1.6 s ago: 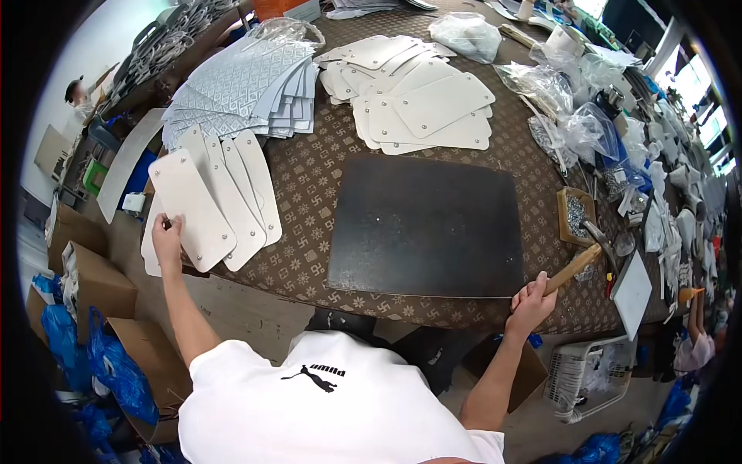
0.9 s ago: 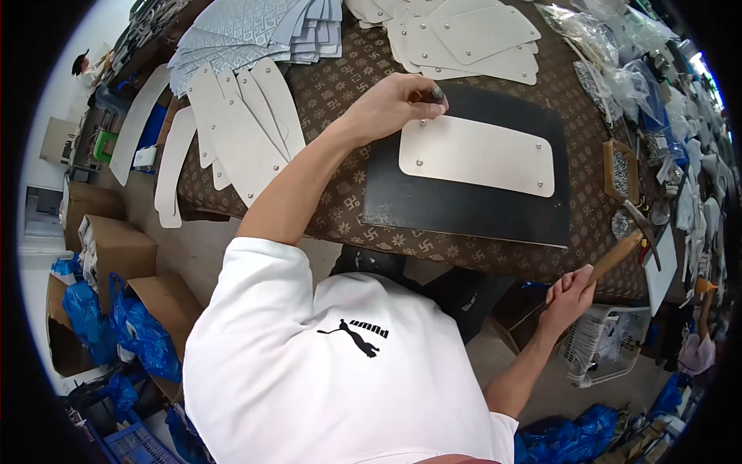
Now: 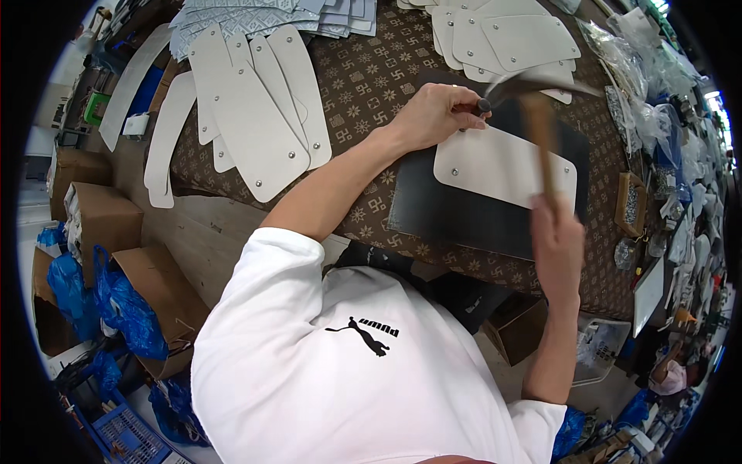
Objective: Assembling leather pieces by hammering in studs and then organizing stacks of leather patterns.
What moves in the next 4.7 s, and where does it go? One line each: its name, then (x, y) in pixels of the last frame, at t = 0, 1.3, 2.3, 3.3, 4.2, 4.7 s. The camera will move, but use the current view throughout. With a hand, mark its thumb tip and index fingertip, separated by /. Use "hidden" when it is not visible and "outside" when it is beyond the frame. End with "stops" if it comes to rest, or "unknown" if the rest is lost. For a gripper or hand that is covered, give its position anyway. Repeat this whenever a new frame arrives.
wooden-handled hammer: (540, 139) (664, 290) (607, 213) (608, 274) (611, 254) (607, 250)
metal stud punch: (479, 108) (568, 140) (582, 163) (582, 217) (498, 57) (444, 104)
white studded leather panel: (506, 169) (506, 169) (506, 169) (506, 169) (506, 169) (527, 168)
left hand: (481, 125)/(480, 115) (572, 155)/(574, 147) (577, 176)/(580, 170) (574, 216)/(579, 210) (509, 78)/(500, 61) (451, 135)/(452, 107)
right hand: (538, 197)/(539, 217) (622, 305)/(601, 312) (596, 245)/(589, 263) (586, 297)/(578, 309) (588, 259)/(579, 268) (582, 256)/(574, 265)

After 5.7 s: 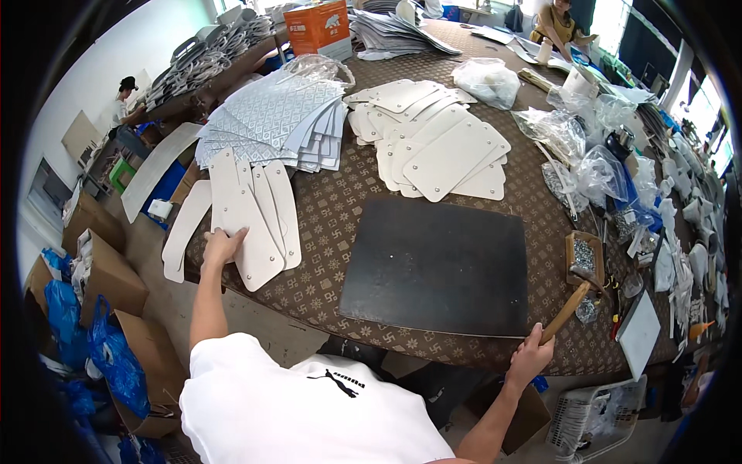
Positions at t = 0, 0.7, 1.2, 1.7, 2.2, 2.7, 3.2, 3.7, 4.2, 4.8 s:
wooden-handled hammer: (565, 312) (566, 311) (567, 306) (568, 309) (565, 310) (565, 311) (566, 313) (571, 314) (565, 306) (526, 286)
metal stud punch: hidden (253, 147) (420, 131) (387, 170) (361, 204) (362, 226) (378, 222) (373, 220) (380, 206) (400, 211)
white studded leather panel: (249, 238) (282, 166) (415, 178) (427, 254) (427, 254) (427, 256) (434, 255) stops
left hand: (242, 230)/(218, 227) (271, 152)/(263, 135) (427, 156)/(427, 135) (396, 78)/(389, 82) (371, 223)/(359, 213) (375, 243)/(366, 224) (385, 233)/(380, 222) (386, 228)/(381, 222) (383, 208)/(388, 201) (402, 220)/(403, 214)
right hand: (542, 324)/(535, 335) (542, 324)/(534, 334) (543, 321)/(536, 332) (545, 321)/(537, 331) (541, 324)/(531, 335) (540, 325)/(533, 339) (543, 327)/(536, 337) (546, 328)/(540, 338) (542, 323)/(533, 339) (520, 238)/(495, 248)

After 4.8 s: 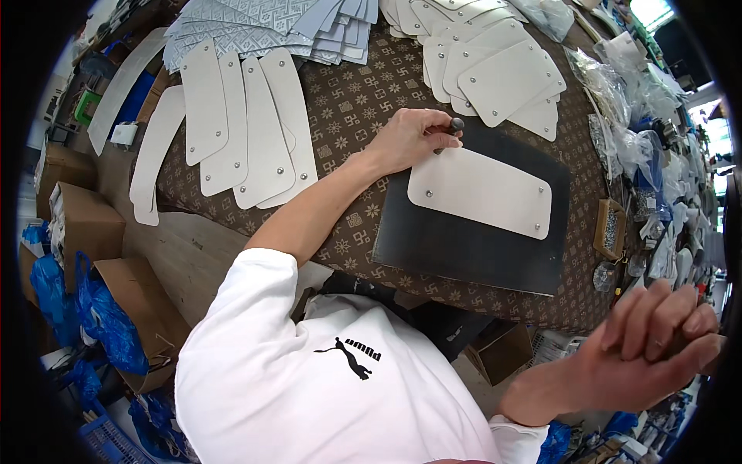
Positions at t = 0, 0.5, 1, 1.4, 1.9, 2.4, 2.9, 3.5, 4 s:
wooden-handled hammer: (582, 257) (561, 232) (529, 234) (608, 282) (638, 267) (600, 251) (616, 297) (585, 280) (601, 264)
metal stud punch: (451, 130) (440, 157) (445, 179) (529, 163) (544, 177) (548, 174) (548, 211) (535, 188) (424, 147)
left hand: (453, 143)/(452, 134) (444, 168)/(450, 161) (433, 185)/(447, 181) (531, 171)/(533, 165) (545, 183)/(547, 180) (549, 181)/(549, 179) (548, 221)/(550, 215) (549, 183)/(545, 184) (423, 163)/(428, 134)
right hand: (685, 313)/(658, 299) (526, 281)/(520, 298) (513, 278)/(514, 292) (575, 310)/(560, 325) (610, 298)/(595, 309) (573, 282)/(566, 297) (586, 323)/(572, 337) (557, 304)/(546, 316) (581, 269)/(570, 279)

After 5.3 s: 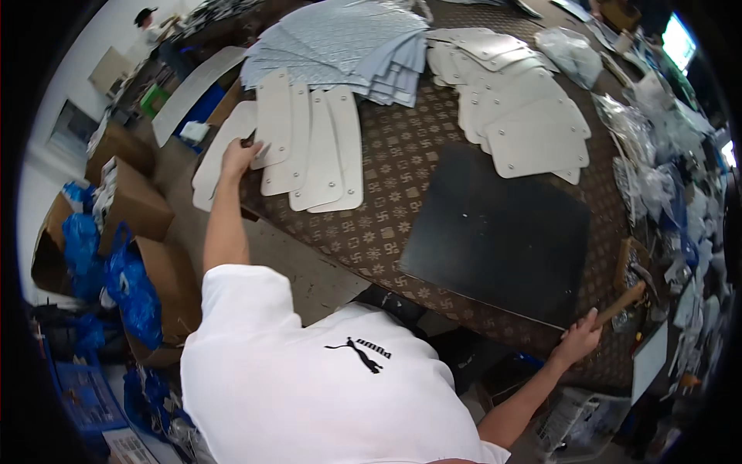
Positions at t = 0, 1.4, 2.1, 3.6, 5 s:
wooden-handled hammer: (620, 303) (620, 327) (600, 235) (625, 363) hidden
metal stud punch: (247, 143) (466, 166) (481, 187) (571, 247) (561, 285)
white studded leather panel: (274, 116) (498, 247) stops
left hand: (263, 146)/(251, 152) (473, 174)/(475, 167) (480, 202)/(484, 196) (572, 257)/(575, 252) (558, 296)/(562, 290)
right hand: (597, 308)/(585, 320) (589, 338)/(576, 347) (599, 294)/(577, 286) (587, 384)/(572, 390) unknown

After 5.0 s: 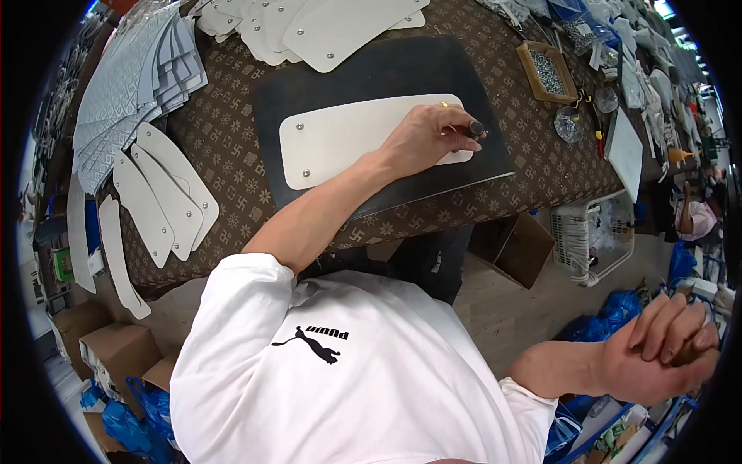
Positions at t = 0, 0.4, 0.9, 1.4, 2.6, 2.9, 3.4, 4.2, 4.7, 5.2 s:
wooden-handled hammer: hidden (543, 180) (556, 130) (555, 124) (565, 147) (591, 183) (487, 115) (543, 147) (515, 174) (566, 167)
metal stud punch: (471, 131) (471, 131) (309, 127) (257, 23) (235, 124) (310, 86) (311, 114) (335, 159) (347, 141) (445, 66)
white studded leather panel: (376, 140) (376, 140) (376, 136) (356, 21) (355, 3) stops
white studded leather panel: (143, 209) (143, 209) (143, 209) (143, 209) (307, 126) (384, 133) stops
left hand: (474, 145)/(476, 136) (474, 143)/(474, 134) (321, 170)/(310, 121) (278, 24)/(263, 18) (243, 129)/(235, 121) (323, 88)/(316, 84) (324, 123)/(320, 112) (340, 169)/(345, 158) (365, 145)/(365, 134) (454, 74)/(454, 68)

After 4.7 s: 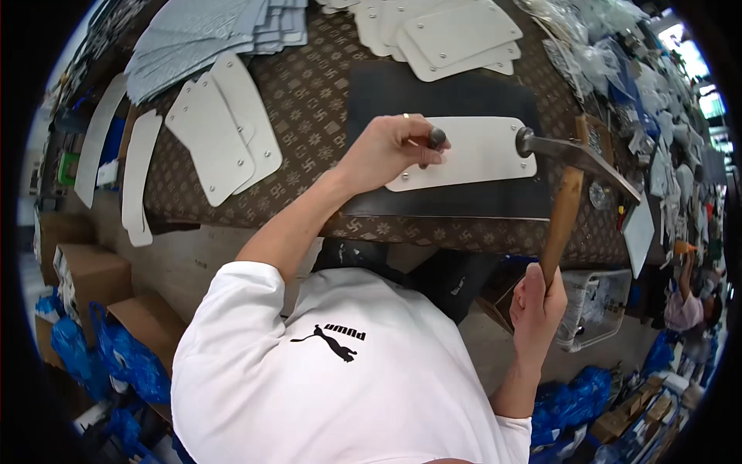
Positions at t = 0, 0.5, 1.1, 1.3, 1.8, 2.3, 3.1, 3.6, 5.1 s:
wooden-handled hammer: (562, 215) (596, 223) (611, 208) (631, 225) (594, 212) (598, 191) (597, 192) (580, 181) (487, 149)
metal stud punch: (432, 145) (518, 113) (529, 128) (537, 152) (535, 154) (375, 129) (249, 104) (175, 101) (402, 114)
white studded leather panel: (459, 152) (459, 152) (459, 152) (459, 152) (459, 152) (437, 149) (468, 45) stops
white studded leather panel: (213, 139) (213, 139) (213, 139) (213, 139) (213, 139) (213, 139) (211, 137) (235, 90) (433, 170)
left hand: (448, 154)/(450, 145) (524, 123)/(524, 118) (534, 141)/(533, 133) (538, 162)/(539, 157) (533, 163)/(534, 158) (378, 152)/(365, 112) (237, 137)/(197, 142) (194, 98)/(191, 84) (402, 122)/(403, 113)
right hand: (533, 260)/(527, 281) (572, 256)/(558, 272) (586, 241)/(573, 261) (605, 257)/(589, 279) (574, 249)/(566, 267) (576, 205)/(565, 222) (575, 203)/(564, 215) (563, 195)/(549, 205) (478, 201)/(485, 223)

